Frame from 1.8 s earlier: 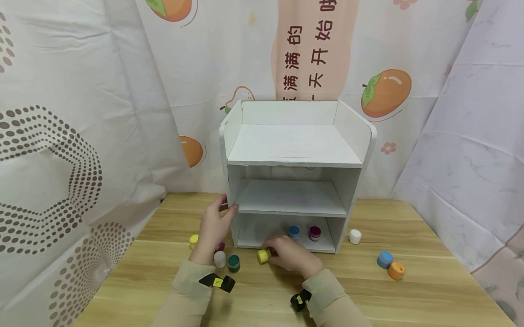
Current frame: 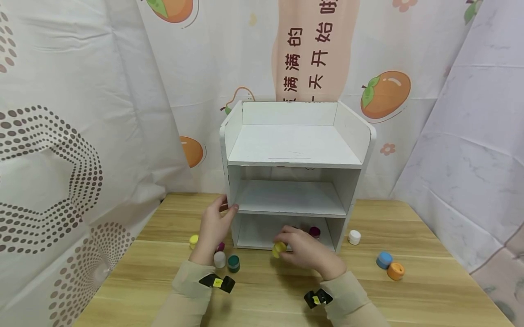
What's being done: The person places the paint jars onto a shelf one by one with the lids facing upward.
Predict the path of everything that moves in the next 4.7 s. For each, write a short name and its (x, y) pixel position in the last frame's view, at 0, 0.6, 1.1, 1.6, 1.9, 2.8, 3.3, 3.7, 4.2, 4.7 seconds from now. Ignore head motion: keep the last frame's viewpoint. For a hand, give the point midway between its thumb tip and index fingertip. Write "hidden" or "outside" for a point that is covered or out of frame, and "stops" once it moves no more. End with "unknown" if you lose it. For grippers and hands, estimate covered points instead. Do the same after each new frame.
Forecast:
yellow paint jar: (279, 249) (275, 262) stops
right hand: (281, 251) (277, 263) (277, 265) (278, 257) (280, 263) (277, 266) (279, 258) (281, 252) (280, 256) (279, 264)

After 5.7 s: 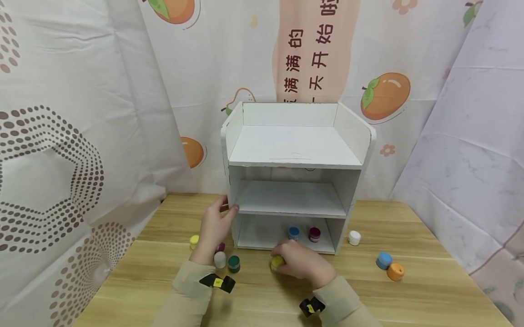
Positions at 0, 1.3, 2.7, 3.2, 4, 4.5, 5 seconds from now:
yellow paint jar: (277, 263) (278, 238) (273, 231) stops
right hand: (279, 267) (280, 243) (273, 233) (274, 233) (281, 233) (288, 238) (306, 237)

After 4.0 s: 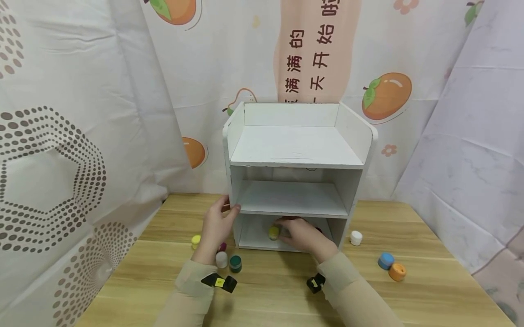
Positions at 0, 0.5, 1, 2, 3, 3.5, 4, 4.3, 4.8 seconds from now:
white paint jar: (356, 238) (356, 238) (356, 238) (356, 238) (355, 237) (354, 242) (355, 260) stops
right hand: (282, 233) (290, 238) (308, 237) (357, 227) (357, 234) (356, 240) (360, 256) (360, 257) (364, 247)

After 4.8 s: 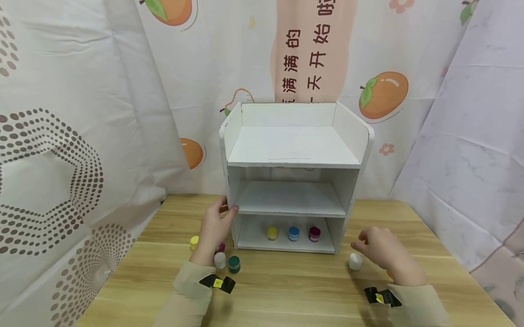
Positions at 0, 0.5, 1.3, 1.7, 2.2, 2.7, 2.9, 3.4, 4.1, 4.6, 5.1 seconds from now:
right hand: (362, 246) (360, 258) (358, 260) (359, 259) (358, 258) (359, 256) (360, 255) (359, 260) stops

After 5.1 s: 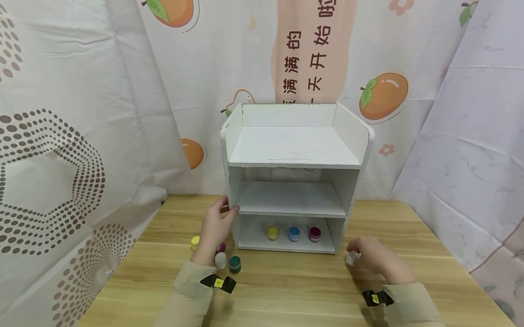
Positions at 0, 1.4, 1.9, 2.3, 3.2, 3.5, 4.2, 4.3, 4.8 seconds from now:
white paint jar: (353, 259) (314, 251) (290, 243) (275, 238) (252, 231) stops
right hand: (357, 260) (318, 255) (293, 248) (278, 242) (256, 235) stops

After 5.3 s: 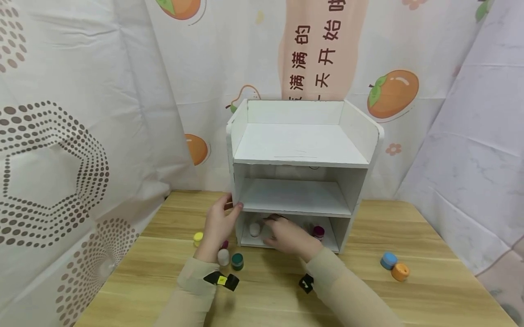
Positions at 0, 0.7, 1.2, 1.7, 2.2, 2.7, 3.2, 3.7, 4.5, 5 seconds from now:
blue paint jar: (389, 261) (389, 261) (389, 261) (389, 261) (389, 261) (389, 261) (389, 261) (377, 257) (369, 256) (369, 256)
right hand: (267, 231) (297, 241) (329, 239) (370, 239) (387, 242) (389, 251) (391, 257) (379, 255) (371, 251) (373, 253)

